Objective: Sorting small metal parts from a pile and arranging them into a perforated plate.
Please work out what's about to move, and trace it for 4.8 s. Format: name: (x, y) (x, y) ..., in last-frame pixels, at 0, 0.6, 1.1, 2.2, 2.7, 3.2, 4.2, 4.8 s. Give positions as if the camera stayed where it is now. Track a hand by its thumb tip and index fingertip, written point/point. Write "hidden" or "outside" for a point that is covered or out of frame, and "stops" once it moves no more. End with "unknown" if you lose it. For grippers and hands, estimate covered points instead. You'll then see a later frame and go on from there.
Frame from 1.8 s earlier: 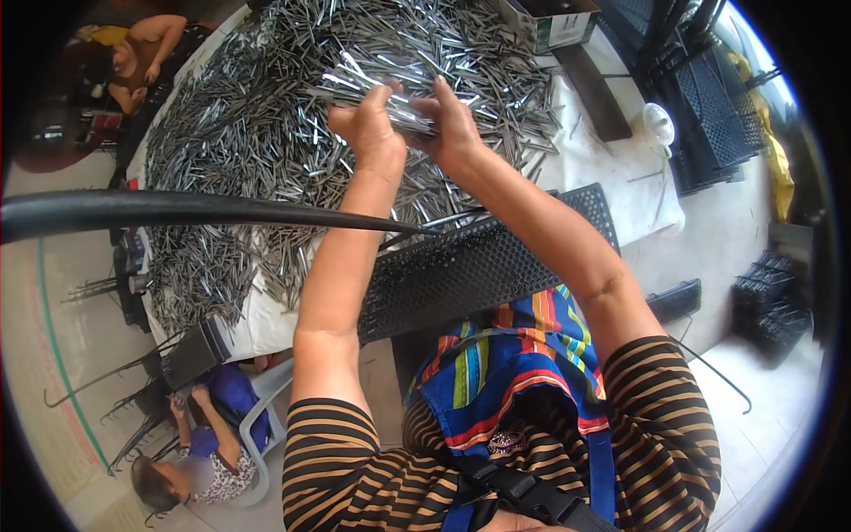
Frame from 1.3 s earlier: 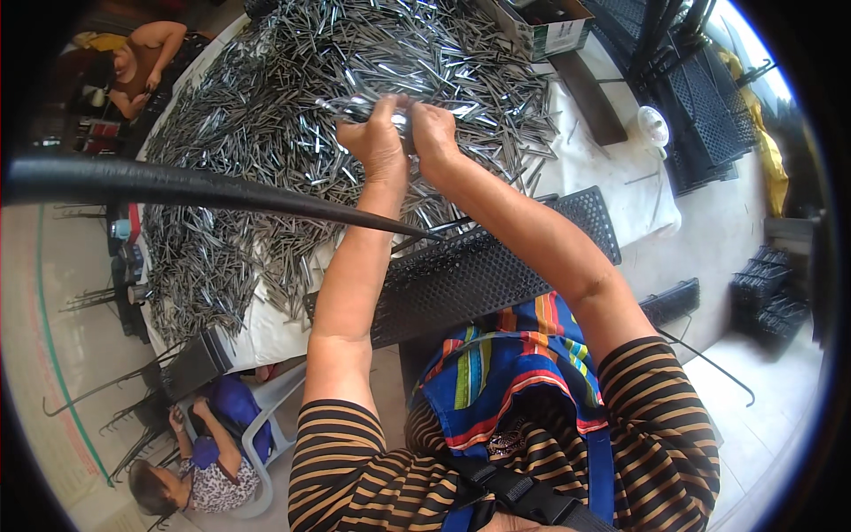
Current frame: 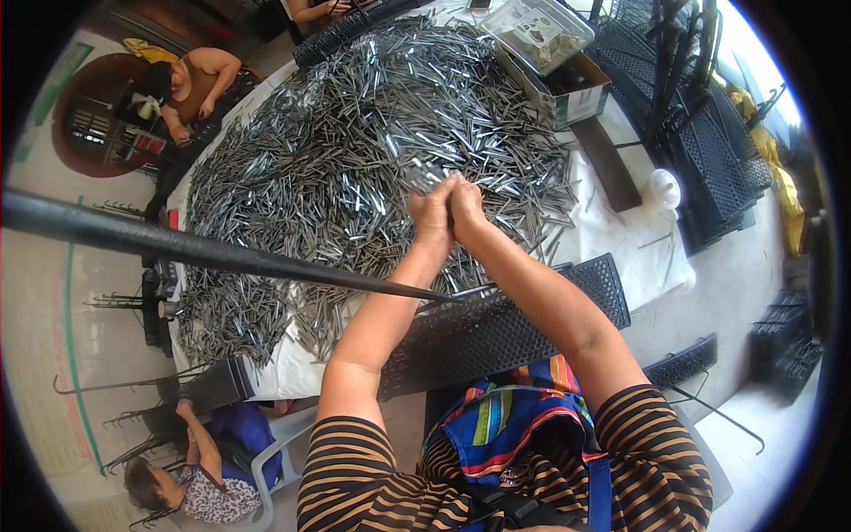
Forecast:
bundle of thin metal strips: (432, 184) (339, 286) (473, 431) (453, 398) (447, 395) (442, 403) (422, 386) (424, 382)
left hand: (452, 178)/(444, 177) (325, 257)/(327, 249) (487, 445)/(494, 420) (470, 398)/(471, 389) (464, 396)/(464, 386) (459, 410)/(458, 403) (439, 385)/(437, 376) (439, 383)/(437, 374)
right hand: (455, 174)/(437, 183) (528, 213)/(522, 209) (467, 424)/(454, 411) (471, 384)/(469, 379) (472, 376)/(470, 369) (445, 345)/(446, 339) (440, 362)/(440, 361) (435, 339)/(431, 333)

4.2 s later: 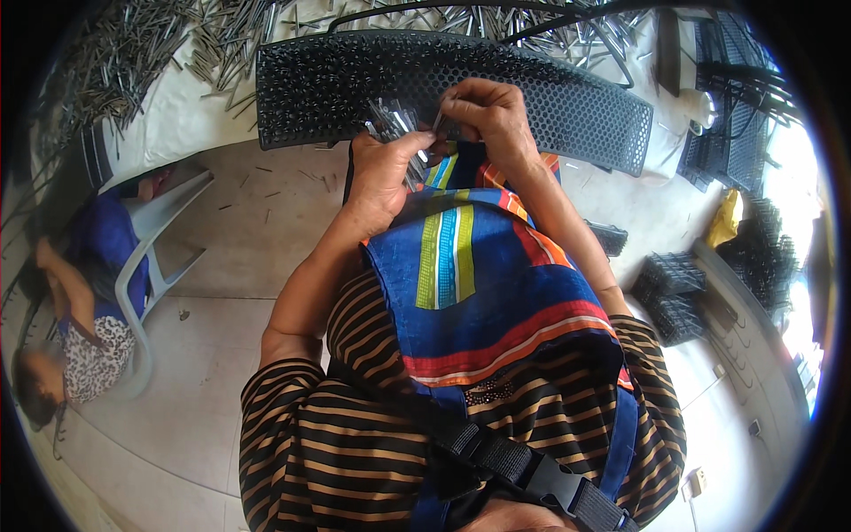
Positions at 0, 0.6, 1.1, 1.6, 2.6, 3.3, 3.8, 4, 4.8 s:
bundle of thin metal strips: (400, 132) (405, 125) (406, 121) (405, 122) (411, 117) (418, 115) stops
left hand: (433, 135)/(430, 122) (432, 132)/(430, 119) (434, 125)/(435, 115) (434, 123)/(435, 113) (443, 122)/(442, 114) (445, 125)/(448, 113) (452, 126)/(455, 117) (452, 129)/(457, 122) (450, 125)/(452, 117)
right hand: (447, 103)/(443, 101) (448, 68)/(448, 57) (438, 72)/(441, 61) (441, 76)/(444, 66) (456, 74)/(461, 63) (449, 114)/(446, 111) (455, 113)/(458, 111) (462, 104)/(461, 99) (488, 73)/(496, 66)

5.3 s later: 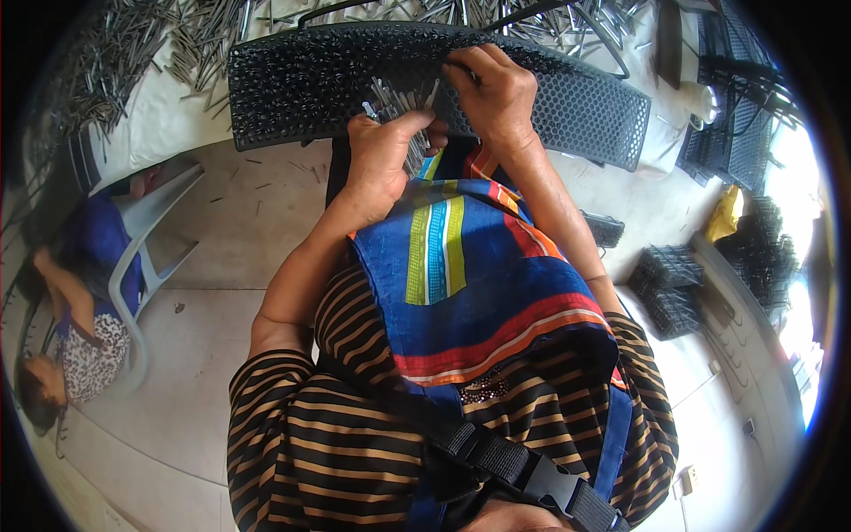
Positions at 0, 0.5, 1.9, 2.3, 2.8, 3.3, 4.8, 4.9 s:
bundle of thin metal strips: (402, 109) (407, 105) (435, 111) (427, 112) (429, 111) (421, 116) (373, 123) (371, 123)
left hand: (429, 110)/(433, 105) (436, 112)/(442, 106) (462, 121)/(469, 116) (455, 122)/(458, 112) (457, 121)/(457, 114) (454, 128)/(456, 120) (400, 123)/(401, 113) (400, 122)/(400, 112)
right hand: (450, 65)/(455, 58) (448, 95)/(452, 84) (469, 98)/(467, 93) (501, 71)/(508, 67) (490, 68)/(496, 60) (450, 112)/(449, 109) (396, 75)/(398, 65) (393, 69)/(394, 60)

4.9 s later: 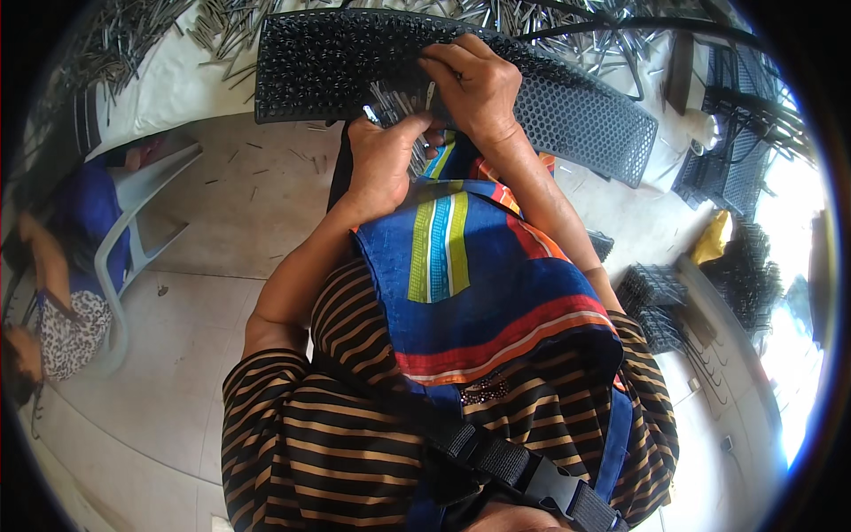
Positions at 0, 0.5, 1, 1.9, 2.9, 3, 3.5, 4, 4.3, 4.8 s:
bundle of thin metal strips: (400, 110) (401, 108) (403, 106) (406, 106) (414, 106) (412, 104) (424, 106) (430, 110) stops
left hand: (430, 114)/(430, 104) (436, 115)/(434, 106) (433, 108)/(434, 99) (434, 106)/(437, 99) (445, 110)/(448, 100) (444, 110)/(446, 99) (451, 114)/(455, 104) (466, 123)/(467, 115) (463, 115)/(465, 109) (458, 116)/(460, 108)
right hand: (430, 61)/(433, 52) (435, 74)/(438, 65) (465, 74)/(466, 67) (449, 104)/(446, 88) (456, 89)/(456, 87) (476, 77)/(479, 75) (465, 73)/(472, 66) (461, 106)/(464, 104) (479, 98)/(478, 96) (504, 73)/(507, 64)

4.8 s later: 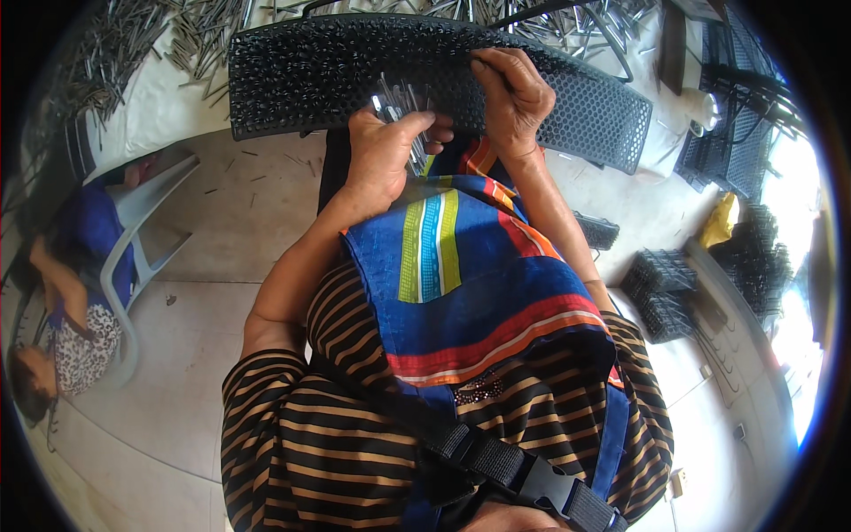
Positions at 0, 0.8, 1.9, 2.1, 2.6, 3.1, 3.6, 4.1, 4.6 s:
bundle of thin metal strips: (404, 109) (406, 110) (421, 111) (424, 111) (425, 107) (427, 112) (431, 137) (433, 150) (428, 136)
left hand: (432, 114)/(434, 106) (438, 119)/(435, 108) (443, 121)/(447, 109) (445, 121)/(451, 109) (447, 115)/(457, 110) (453, 123)/(463, 121) (455, 151)/(463, 146) (455, 165)/(463, 158) (450, 151)/(455, 145)
right hand: (477, 65)/(478, 55) (459, 68)/(461, 58) (494, 69)/(498, 61) (484, 69)/(489, 61) (463, 93)/(467, 82) (455, 107)/(455, 101) (513, 73)/(518, 67) (498, 77)/(504, 71) (493, 77)/(499, 67)

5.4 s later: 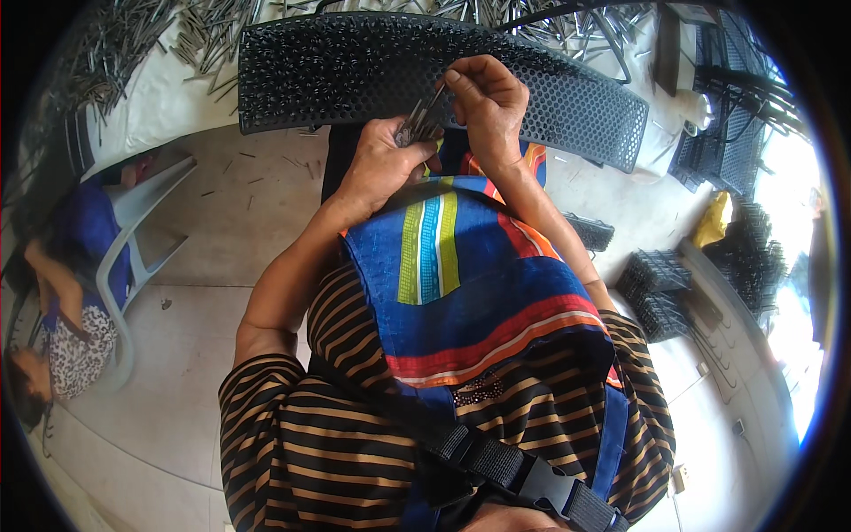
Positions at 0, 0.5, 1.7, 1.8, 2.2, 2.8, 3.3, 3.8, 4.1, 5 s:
bundle of thin metal strips: (418, 128) (408, 132) (402, 125) (400, 123) (391, 120) (393, 120) (401, 124) (414, 134) (420, 181) (422, 156)
left hand: (437, 148)/(443, 140) (432, 147)/(439, 141) (426, 133)/(432, 126) (425, 133)/(433, 126) (416, 129)/(426, 120) (416, 129)/(423, 120) (426, 133)/(432, 126) (439, 149)/(443, 140) (442, 208)/(448, 183) (445, 170)/(451, 164)
right hand: (448, 78)/(448, 74) (458, 65)/(464, 62) (407, 90)/(406, 91) (414, 82)/(411, 83) (443, 60)/(441, 57) (417, 62)/(421, 52) (416, 90)/(418, 79) (416, 96)/(411, 81) (413, 163)/(403, 155) (442, 154)/(439, 154)

